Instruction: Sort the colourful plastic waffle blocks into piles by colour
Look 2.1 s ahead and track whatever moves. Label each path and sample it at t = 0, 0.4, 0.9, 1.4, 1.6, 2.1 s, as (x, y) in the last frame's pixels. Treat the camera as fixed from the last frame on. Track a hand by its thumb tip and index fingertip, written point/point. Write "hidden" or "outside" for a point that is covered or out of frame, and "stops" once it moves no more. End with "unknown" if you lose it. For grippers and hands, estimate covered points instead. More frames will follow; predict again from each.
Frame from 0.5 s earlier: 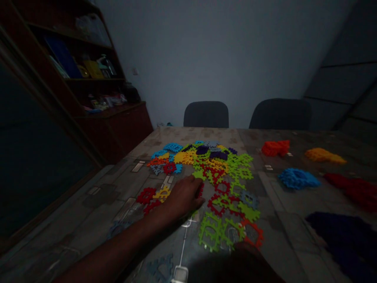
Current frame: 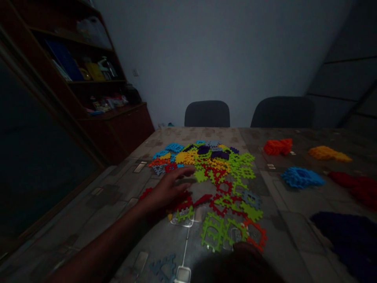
stack of red waffle blocks: hidden hidden hidden (225, 282) outside (216, 278)
red square waffle block: (184, 202) (184, 203) (216, 250) hidden hidden hidden
left hand: (189, 185)/(195, 173) (183, 211)/(188, 187) (218, 271)/(224, 234) outside/(214, 256) (198, 282)/(207, 258) (181, 254)/(191, 239)

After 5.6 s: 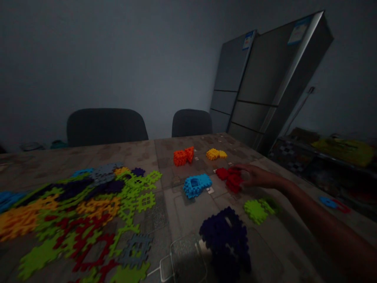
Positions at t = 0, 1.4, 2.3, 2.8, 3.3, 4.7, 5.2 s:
right hand: (240, 185)/(229, 170) outside outside outside/(119, 273) (139, 263)/(137, 260) (126, 259)/(129, 256) (129, 228)/(129, 232)

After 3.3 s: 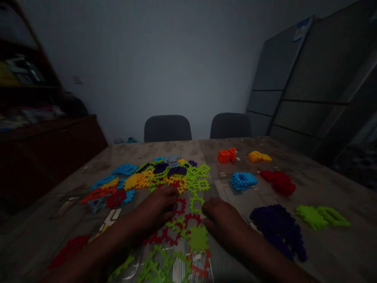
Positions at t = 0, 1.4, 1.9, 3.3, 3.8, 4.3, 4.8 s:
bunch of red waffle frames: (171, 233) (171, 233) (171, 233) (160, 253) (158, 260) (160, 259) (163, 261)
left hand: (171, 212)/(173, 214) (146, 280)/(156, 242) (152, 281)/(158, 240) (151, 276)/(157, 232) outside/(156, 232) (153, 278)/(159, 239) (145, 266)/(148, 228)
right hand: (206, 221)/(204, 219) (197, 217)/(197, 216) (198, 197)/(198, 199) (175, 231)/(174, 235) (166, 242)/(164, 244) (178, 223)/(179, 228) (182, 223)/(181, 226)

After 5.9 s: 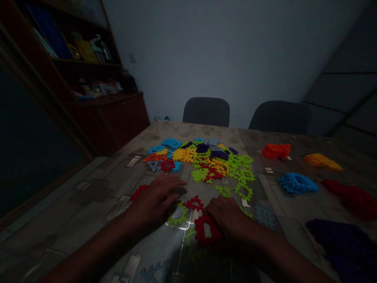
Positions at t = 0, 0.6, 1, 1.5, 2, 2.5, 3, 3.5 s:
bunch of red waffle frames: (208, 230) (218, 227) (240, 217) (213, 203) stops
red triangular waffle block: (194, 204) (194, 204) (205, 206) (203, 211) (201, 215) (202, 213) (201, 213) hidden
left hand: (178, 193)/(185, 185) (182, 200)/(189, 191) (196, 212)/(206, 199) (196, 209)/(205, 210) (197, 211)/(206, 210) (197, 208)/(200, 212) (196, 206)/(201, 209) (208, 214)/(213, 187)
right hand: (213, 250)/(206, 221) (216, 241)/(217, 220) (243, 230)/(241, 212) (216, 218)/(214, 197) (216, 212)/(215, 197) (214, 213)/(216, 201) (216, 215)/(217, 200) (222, 212)/(219, 199)

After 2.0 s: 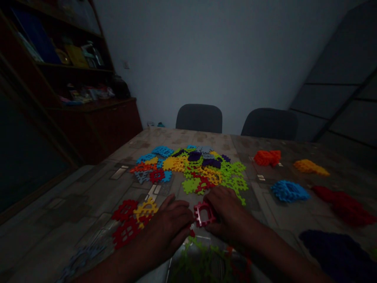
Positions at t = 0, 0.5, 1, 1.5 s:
left hand: (187, 228)/(196, 226) (186, 224)/(190, 229) (186, 223)/(191, 226) (199, 231)/(205, 199)

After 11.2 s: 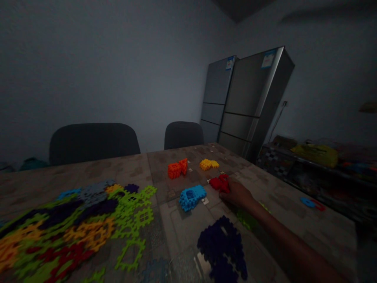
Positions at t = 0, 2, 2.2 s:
right hand: (221, 195)/(224, 177) (230, 196)/(219, 181) (230, 184)/(225, 174)

